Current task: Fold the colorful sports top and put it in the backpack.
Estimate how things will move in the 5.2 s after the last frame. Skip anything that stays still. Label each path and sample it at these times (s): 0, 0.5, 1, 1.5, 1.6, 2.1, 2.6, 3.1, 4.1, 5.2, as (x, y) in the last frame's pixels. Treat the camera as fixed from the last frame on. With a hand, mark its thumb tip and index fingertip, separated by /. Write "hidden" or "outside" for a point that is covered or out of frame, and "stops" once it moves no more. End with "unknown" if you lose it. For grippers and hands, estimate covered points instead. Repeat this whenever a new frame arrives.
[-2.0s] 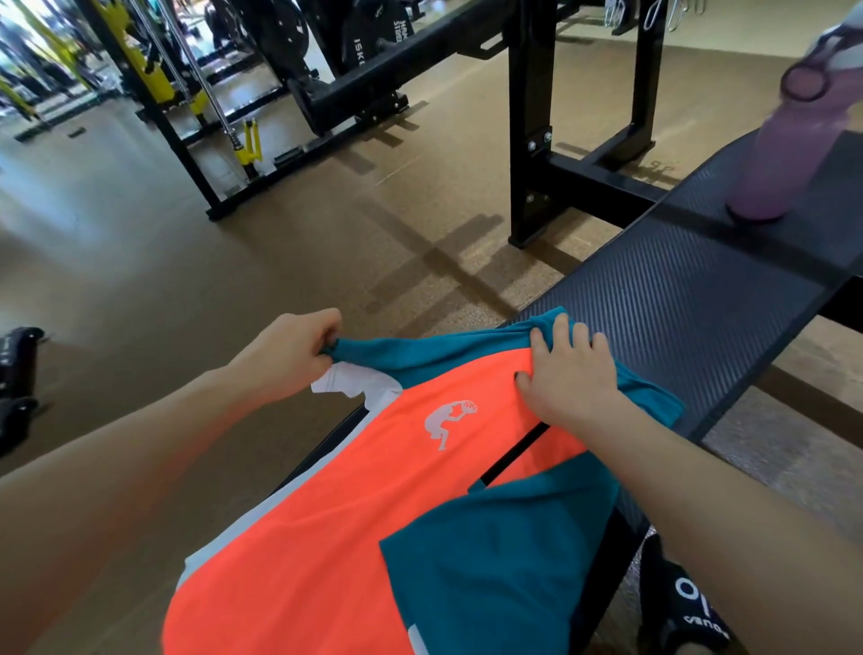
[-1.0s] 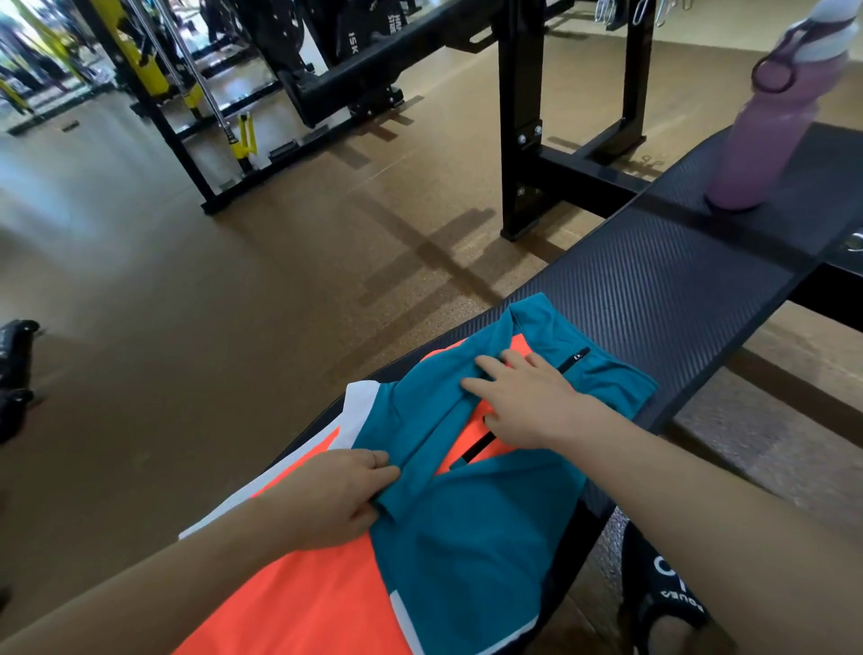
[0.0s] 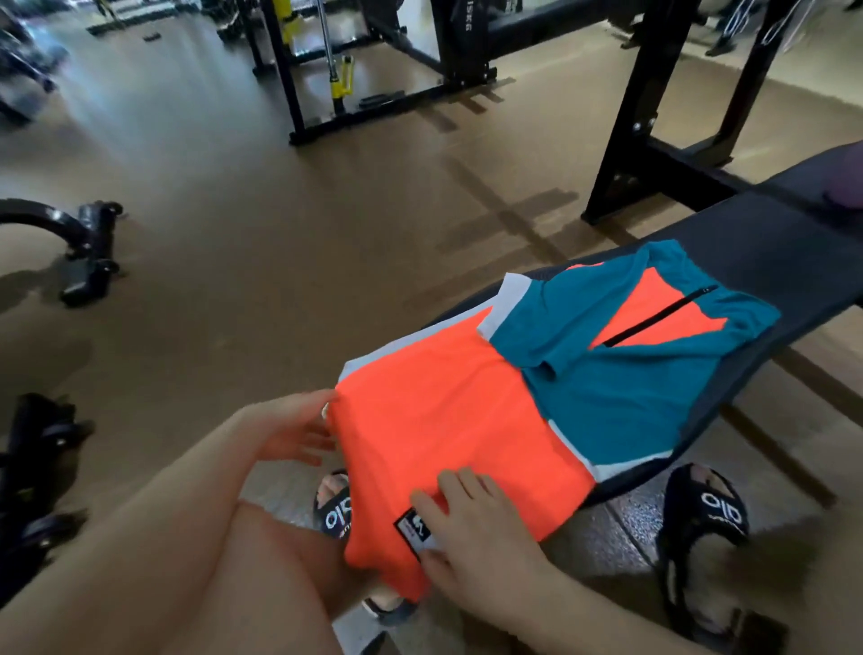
orange and teal sports top: (526, 392) (509, 392) (500, 392) (499, 396) (497, 396) (490, 399) (519, 398) (574, 368) (597, 362) (561, 375)
left hand: (344, 398)/(349, 422) (330, 413)/(332, 409) (320, 394)/(320, 385) (299, 370)/(298, 369) (296, 361)/(291, 362) (287, 350)/(268, 363) (356, 313)/(357, 297) (475, 367)/(489, 317) (434, 355)/(421, 343) (416, 322)/(417, 321)
right hand: (427, 563)/(426, 516) (386, 573)/(372, 539) (371, 537)/(363, 531) (339, 577)/(314, 509) (323, 567)/(301, 500) (324, 468)/(317, 464) (429, 446)/(423, 424) (578, 426)/(578, 397) (668, 465)/(680, 462) (589, 542)/(588, 487)

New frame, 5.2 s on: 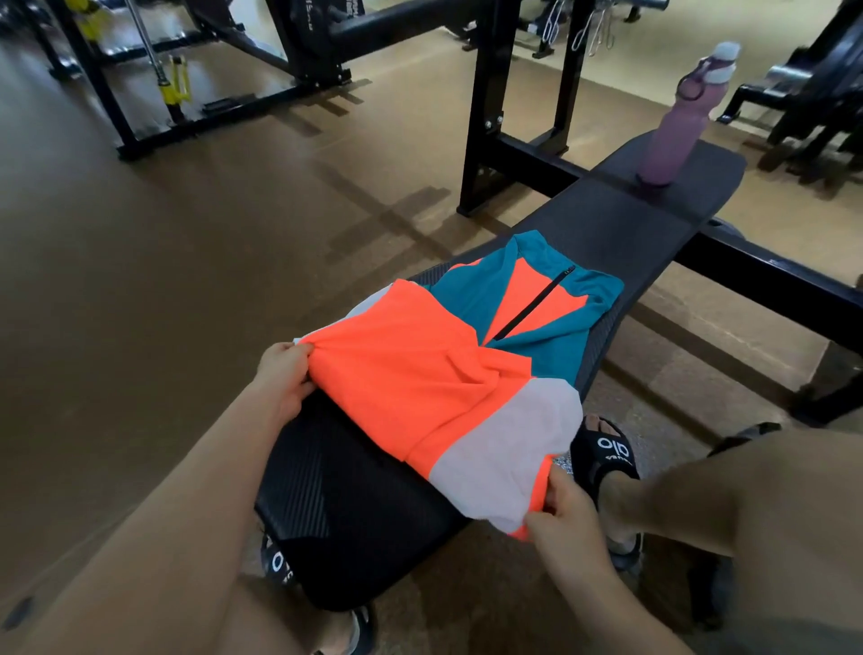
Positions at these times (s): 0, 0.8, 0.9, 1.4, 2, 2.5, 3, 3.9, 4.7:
orange and teal sports top: (465, 371) (466, 370) (465, 369) (469, 373) (458, 392) (461, 388) (475, 387) (518, 327) (517, 327)
left hand: (312, 347)/(313, 346) (332, 326)/(318, 330) (345, 326)/(318, 320) (296, 297)/(299, 306) (315, 329)/(296, 316) (414, 376)/(439, 344) (378, 353)/(378, 354) (479, 199)/(478, 209) (453, 370)/(413, 361)
right hand: (517, 523)/(507, 472) (531, 508)/(517, 473) (527, 506)/(518, 465) (554, 470)/(557, 448) (567, 490)/(592, 457) (513, 400)/(523, 390) (535, 404)/(528, 406) (638, 297)/(641, 290) (544, 280)/(534, 270)

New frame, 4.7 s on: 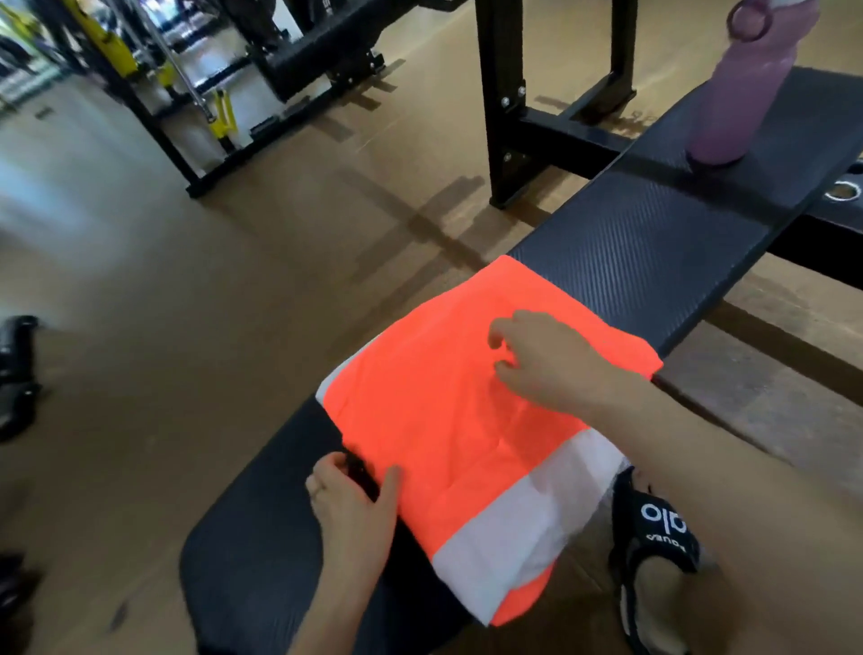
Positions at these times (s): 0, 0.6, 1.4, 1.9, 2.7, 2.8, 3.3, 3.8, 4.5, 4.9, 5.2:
orange and teal sports top: (472, 419) (480, 416) (468, 433) (471, 431) (369, 319) (331, 284) (412, 470) (414, 476) (432, 475) (428, 477) (439, 469)
left hand: (395, 472)/(351, 461) (357, 415)/(358, 402) (365, 419)/(355, 421) (371, 440)/(375, 439) (196, 294)/(209, 292) (138, 295)/(160, 287) (308, 563)/(317, 566) (306, 535)/(295, 537) (312, 489)/(295, 480) (277, 434)/(278, 433) (298, 429)/(295, 415)
right hand: (500, 361)/(494, 342) (504, 596)/(485, 586) (532, 346)/(566, 304) (534, 349)/(562, 327) (460, 203)/(476, 204) (444, 173)/(465, 170) (524, 444)/(565, 372) (551, 435)/(567, 432) (540, 406)/(547, 384) (519, 407)/(531, 386) (545, 410)/(550, 388)

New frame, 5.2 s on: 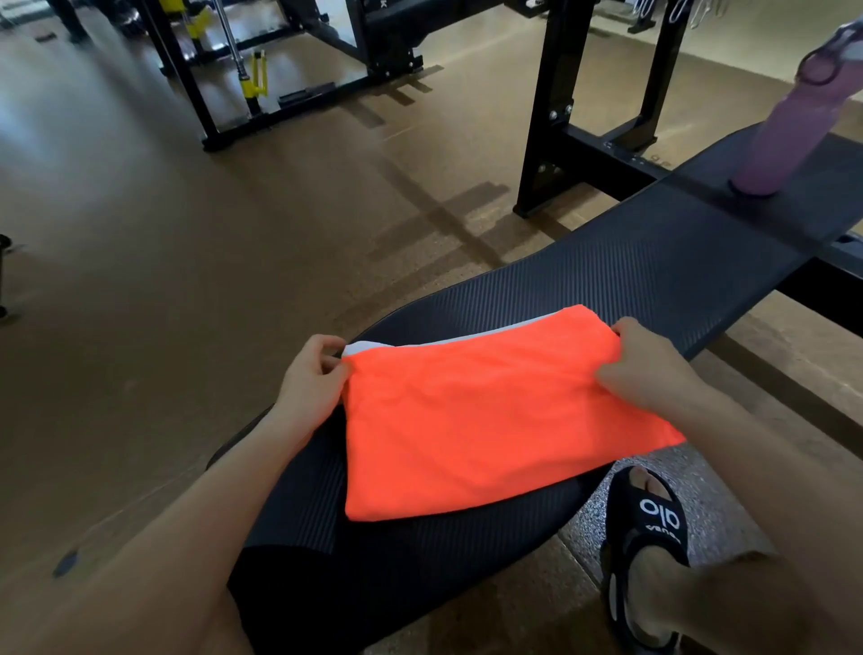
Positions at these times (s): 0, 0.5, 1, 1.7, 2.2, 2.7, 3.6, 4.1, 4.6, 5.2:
orange and teal sports top: (492, 416) (494, 414) (497, 415) (500, 417) (453, 440) (491, 433) (517, 421) (545, 426) (546, 419) (542, 413)
left hand: (352, 361)/(350, 348) (358, 360)/(350, 342) (378, 378)/(342, 389) (386, 406)/(364, 404) (333, 427)/(305, 425) (424, 384)/(424, 377) (454, 406)/(408, 385) (482, 402)/(461, 382) (516, 420)/(501, 389) (556, 430)/(499, 365)
right hand: (604, 372)/(609, 353) (457, 432)/(451, 373) (460, 403)/(476, 352) (501, 398)/(496, 356) (491, 397)/(484, 354) (515, 371)/(510, 337) (534, 406)/(548, 351) (596, 397)/(589, 329) (588, 383)/(578, 320) (593, 378)/(576, 324)

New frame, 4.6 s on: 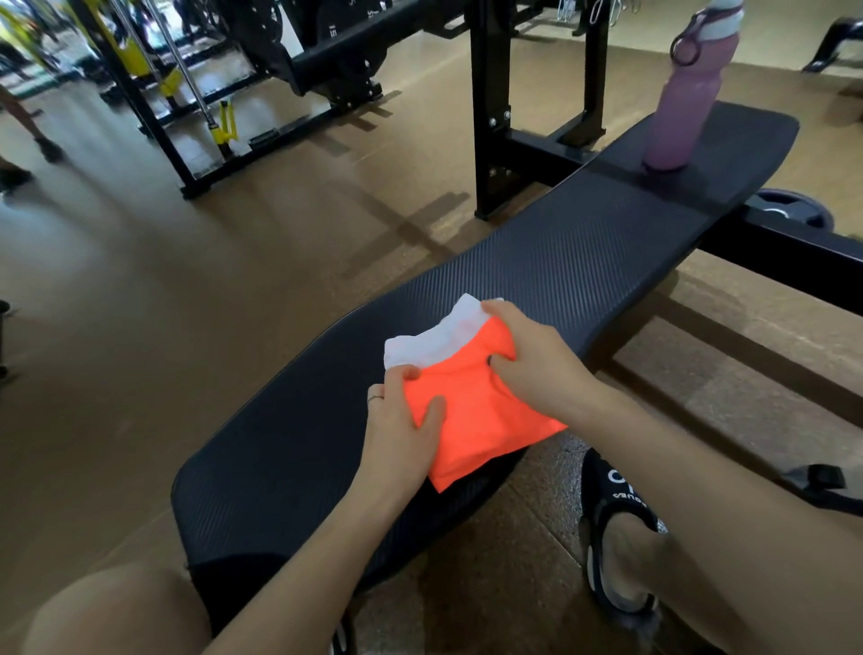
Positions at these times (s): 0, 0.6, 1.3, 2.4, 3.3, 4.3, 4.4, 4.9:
orange and teal sports top: (465, 392) (469, 391) (471, 396) (474, 388) (468, 433) (609, 401) (642, 427) (759, 601)
left hand: (437, 395)/(423, 370) (478, 401)/(427, 351) (491, 342)/(470, 313) (465, 350)/(439, 300) (453, 465)/(420, 441) (554, 398)/(554, 363) (584, 420)/(591, 392) (739, 590)/(713, 454)
right hand: (499, 355)/(486, 300) (512, 351)/(494, 305) (485, 409)/(497, 374) (500, 378)/(524, 345) (489, 446)/(517, 390) (687, 473)/(711, 349) (723, 500)/(750, 381) outside

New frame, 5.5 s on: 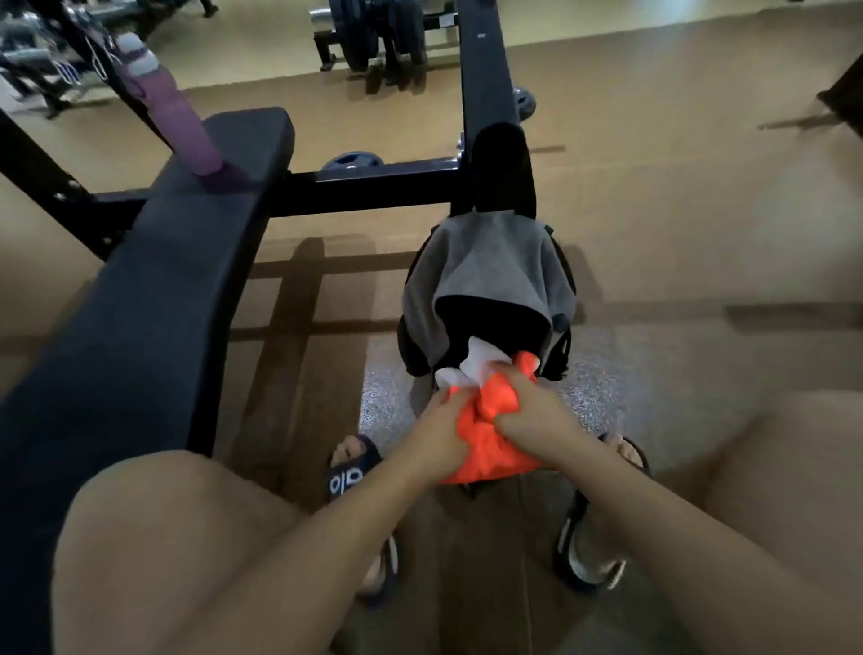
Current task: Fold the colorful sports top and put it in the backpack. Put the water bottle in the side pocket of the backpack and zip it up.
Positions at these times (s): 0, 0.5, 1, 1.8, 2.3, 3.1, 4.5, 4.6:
orange and teal sports top: (488, 419) (474, 391) (482, 373) (438, 371) (438, 371) hidden hidden hidden
purple water bottle: (173, 111) (173, 111) (173, 111) (173, 111) (173, 111) (169, 100) (538, 358) (609, 349)
left hand: (471, 437)/(479, 399) (452, 396)/(444, 362) (463, 399)/(461, 371) (298, 289)/(283, 244) (251, 281)/(196, 249) (240, 222)/(207, 204) (579, 410)/(580, 297) (624, 407)/(641, 298)
right hand: (492, 411)/(489, 374) (497, 387)/(510, 379) (503, 396)/(519, 371) (313, 283)/(316, 243) (194, 209)/(227, 173) (179, 158)/(214, 139) (568, 428)/(554, 383) (579, 426)/(567, 367)

